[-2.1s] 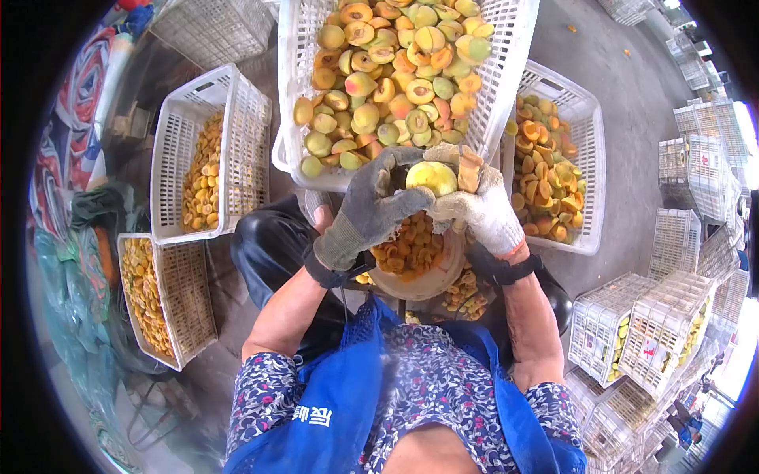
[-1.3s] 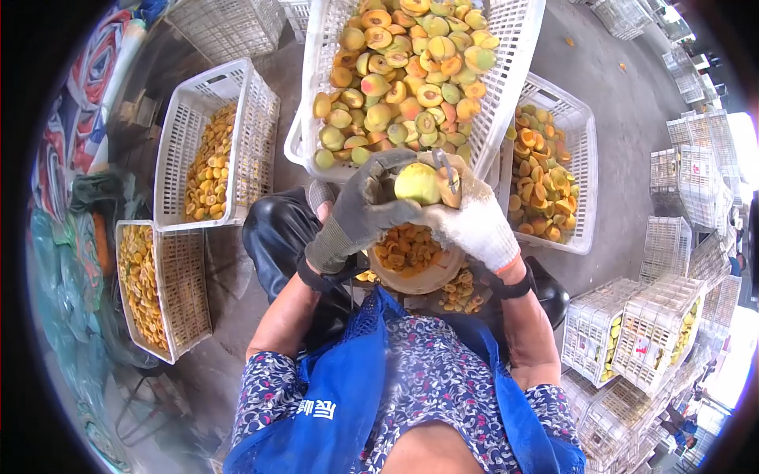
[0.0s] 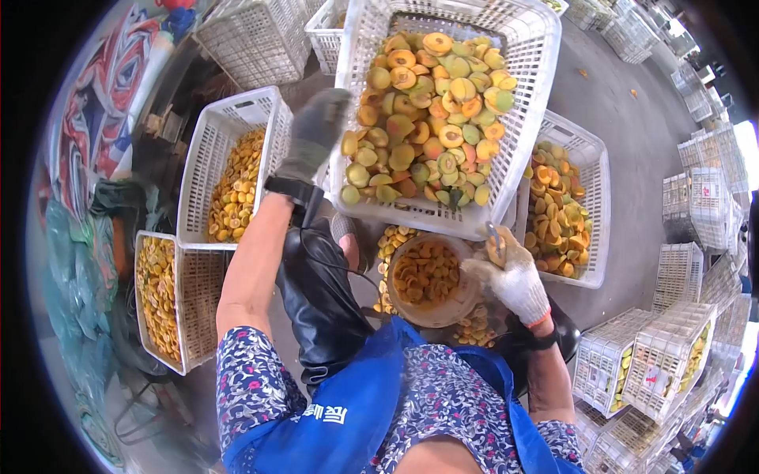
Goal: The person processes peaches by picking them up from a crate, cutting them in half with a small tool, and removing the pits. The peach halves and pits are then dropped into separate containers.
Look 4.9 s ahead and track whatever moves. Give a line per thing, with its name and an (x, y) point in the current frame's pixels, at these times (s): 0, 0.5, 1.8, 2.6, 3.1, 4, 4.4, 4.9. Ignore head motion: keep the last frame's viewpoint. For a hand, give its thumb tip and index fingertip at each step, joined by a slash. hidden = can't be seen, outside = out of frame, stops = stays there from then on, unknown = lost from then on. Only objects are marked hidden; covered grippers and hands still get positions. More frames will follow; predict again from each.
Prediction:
wooden-handled pitting tool: (495, 244) (502, 233) (515, 236) (510, 265) (468, 284) (501, 193) (526, 196) (511, 193)
red-blushed peach half: hidden hidden (526, 229) (509, 257) (548, 163) hidden hidden hidden
left hand: (336, 102)/(338, 88) (408, 128)/(410, 111) (533, 221)/(530, 217) (521, 234)/(516, 253) (538, 148)/(533, 132) (473, 215)/(482, 182) (482, 223)/(479, 186) (480, 212)/(477, 174)
right hand: (466, 267)/(482, 232) (485, 252)/(486, 232) (514, 251)/(506, 246) (499, 276)/(487, 273) (478, 291)/(476, 287) (488, 208)/(497, 190) (514, 206)/(501, 195) (495, 204)/(485, 203)

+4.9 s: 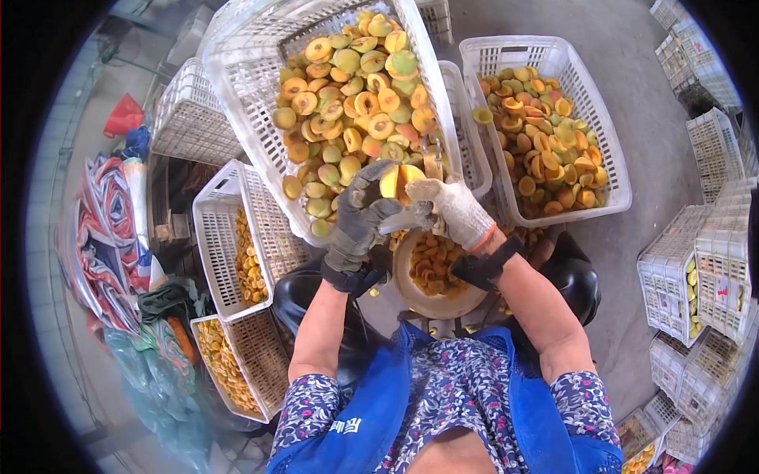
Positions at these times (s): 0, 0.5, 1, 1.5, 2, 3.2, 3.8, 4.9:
wooden-handled pitting tool: (433, 164) (418, 170) (412, 191) (431, 216) (435, 232) (463, 191) (464, 189) (460, 201)
yellow peach half: (389, 181) (363, 179) (398, 184) (421, 204) (425, 219) hidden hidden hidden
yellow peach half: hidden hidden hidden hidden hidden (431, 171) (451, 175) (441, 183)
left hand: (400, 205)/(388, 164) (357, 184)/(359, 162) (368, 171)/(403, 164) (419, 186)/(425, 180) (400, 185)/(433, 204) (426, 173)/(428, 156) (450, 188)/(437, 163) (435, 196)/(427, 163)
right hand: (413, 188)/(411, 189) (412, 200)/(416, 174) (424, 216)/(422, 206) (434, 237)/(435, 222) (441, 254)/(444, 253) (458, 215)/(454, 209) (457, 212)/(455, 200) (453, 223)/(456, 210)

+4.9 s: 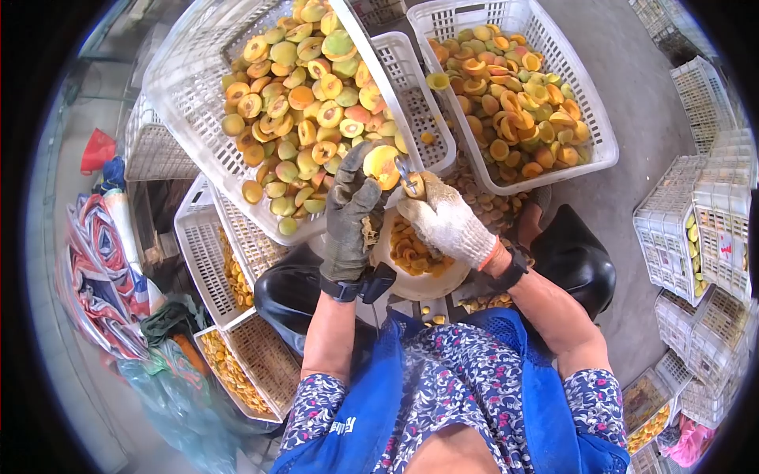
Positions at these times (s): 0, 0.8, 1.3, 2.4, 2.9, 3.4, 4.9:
wooden-handled pitting tool: (410, 181) (416, 181) (407, 181) (401, 212) (413, 253) hidden (412, 224)
yellow peach half: (382, 166) (395, 167) (393, 167) (391, 201) (353, 222) hidden hidden
peach pit with orange flesh: hidden hidden hidden hidden (399, 244) (418, 256) (395, 223)
left hand: (375, 183)/(366, 146) (399, 188)/(382, 155) (376, 171)/(384, 147) (371, 167)/(394, 181) (325, 204)/(355, 204) (326, 146)/(314, 135) (310, 193)/(314, 171)
right hand: (404, 207)/(409, 191) (410, 201)/(411, 200) (416, 217)/(407, 203) (406, 232)/(402, 223) (415, 265)/(413, 256) (434, 267)/(443, 259) (415, 247)/(414, 238)

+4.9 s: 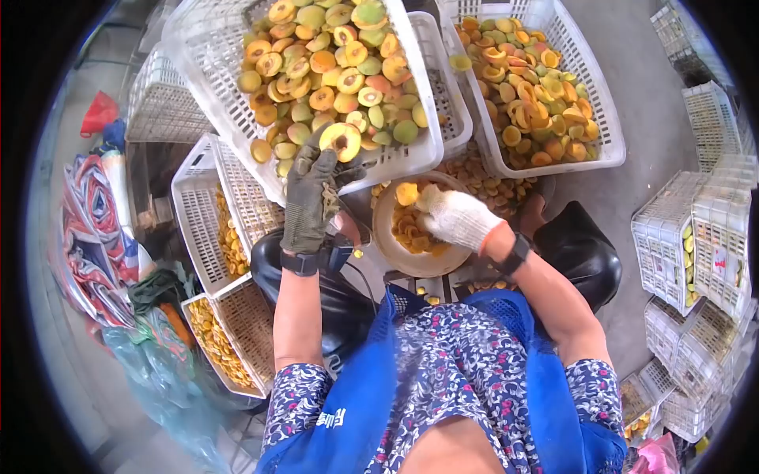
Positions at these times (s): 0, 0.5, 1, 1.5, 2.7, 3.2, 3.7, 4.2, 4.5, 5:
wooden-handled pitting tool: (425, 196) (407, 215) (405, 169) (429, 176) (440, 209) (457, 214) (463, 208) (446, 195) (436, 143) (429, 145)
yellow peach half with dark center: (340, 142) (337, 163) (380, 158) (415, 162) (517, 31) hidden hidden hidden hidden hidden
yellow-green peach half: hidden hidden hidden hidden hidden hidden hidden (371, 37) (362, 105) (415, 126)
left hand: (331, 149)/(335, 129) (329, 173)/(330, 150) (380, 174)/(363, 141) (400, 159)/(408, 141) (436, 31)/(436, 17) (471, 54)/(464, 52) outside (372, 46)/(362, 23) (337, 109)/(362, 92) (407, 133)/(411, 107)
right hand: (425, 218)/(425, 210) (418, 238)/(415, 228) (421, 202)/(413, 188) (427, 197)/(427, 195) (448, 221)/(447, 215) (465, 226)/(466, 212) (467, 222)/(468, 210) (450, 215)/(443, 203) (434, 169)/(430, 157) (430, 181)/(426, 168)

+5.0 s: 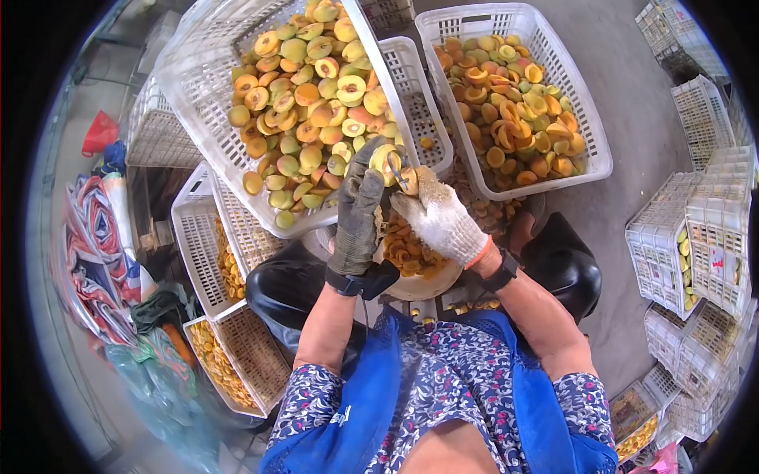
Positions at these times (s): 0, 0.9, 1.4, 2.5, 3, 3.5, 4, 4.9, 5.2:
wooden-handled pitting tool: (404, 177) (405, 199) (378, 230) (419, 162) (422, 173) (404, 200) (420, 242) (415, 181) (409, 185)
yellow-green peach half: (385, 162) (394, 186) (366, 208) hidden hidden hidden hidden hidden hidden
orange-yellow peach half: hidden hidden hidden (391, 139) (413, 154) (394, 187) (364, 168) hidden hidden
orange peach half: hidden hidden hidden hidden hidden hidden hidden (372, 176) (390, 173)
left hand: (375, 171)/(382, 142) (367, 155)/(404, 169) (335, 179)/(368, 197) (390, 150)/(391, 130) (411, 165)/(401, 141) (373, 149)/(406, 173) (325, 155)/(356, 159) (338, 165)/(363, 147) (358, 157)/(386, 140)
right hand: (407, 212)/(402, 199) (406, 225)/(402, 217) (399, 257)/(396, 267) (421, 198)/(415, 180) (424, 204)/(424, 193) (404, 227)/(402, 221) (430, 254)/(426, 249) (412, 211)/(409, 199) (415, 221)/(408, 208)

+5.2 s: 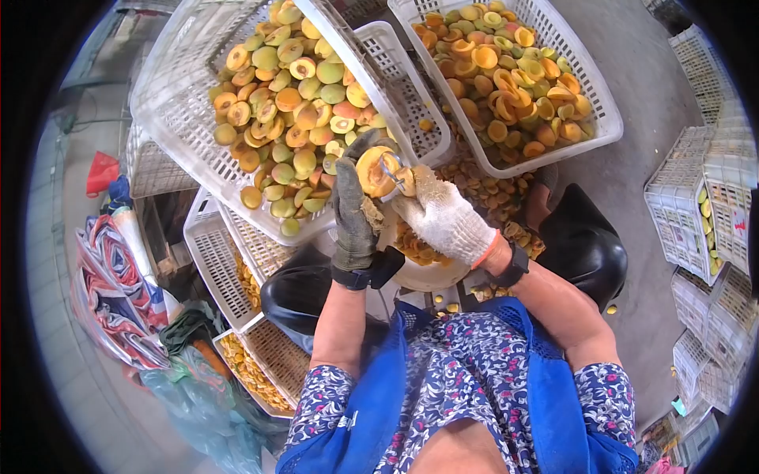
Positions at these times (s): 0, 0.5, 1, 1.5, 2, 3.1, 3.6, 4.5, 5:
wooden-handled pitting tool: (402, 179) (403, 182) (400, 200) (434, 261) (423, 229) (418, 153) (404, 181) (422, 224) (428, 166)
orange peach half: (377, 171) (387, 169) (388, 186) (378, 208) hidden hidden hidden hidden hidden
orange peach half: hidden hidden hidden hidden hidden (399, 138) (386, 168) (361, 92) hidden
green-skinned peach half: (382, 151) (382, 151) (382, 151) (382, 151) (382, 151) (382, 151) (382, 151) (382, 151) (367, 143)
left hand: (337, 161)/(368, 136) (355, 163)/(381, 147) (364, 163)/(395, 160) (382, 198)/(388, 190) (370, 102)/(353, 86) (398, 154)/(380, 131) (345, 147)/(380, 136) (330, 113)/(352, 102) (359, 144)/(357, 138)
right hand: (413, 216)/(405, 204) (413, 212)/(410, 205) (403, 220)/(406, 212) (445, 272)/(446, 273) (434, 243)/(431, 237) (420, 191)/(417, 178) (403, 206)/(401, 207) (434, 235)/(436, 231) (428, 189)/(425, 172)

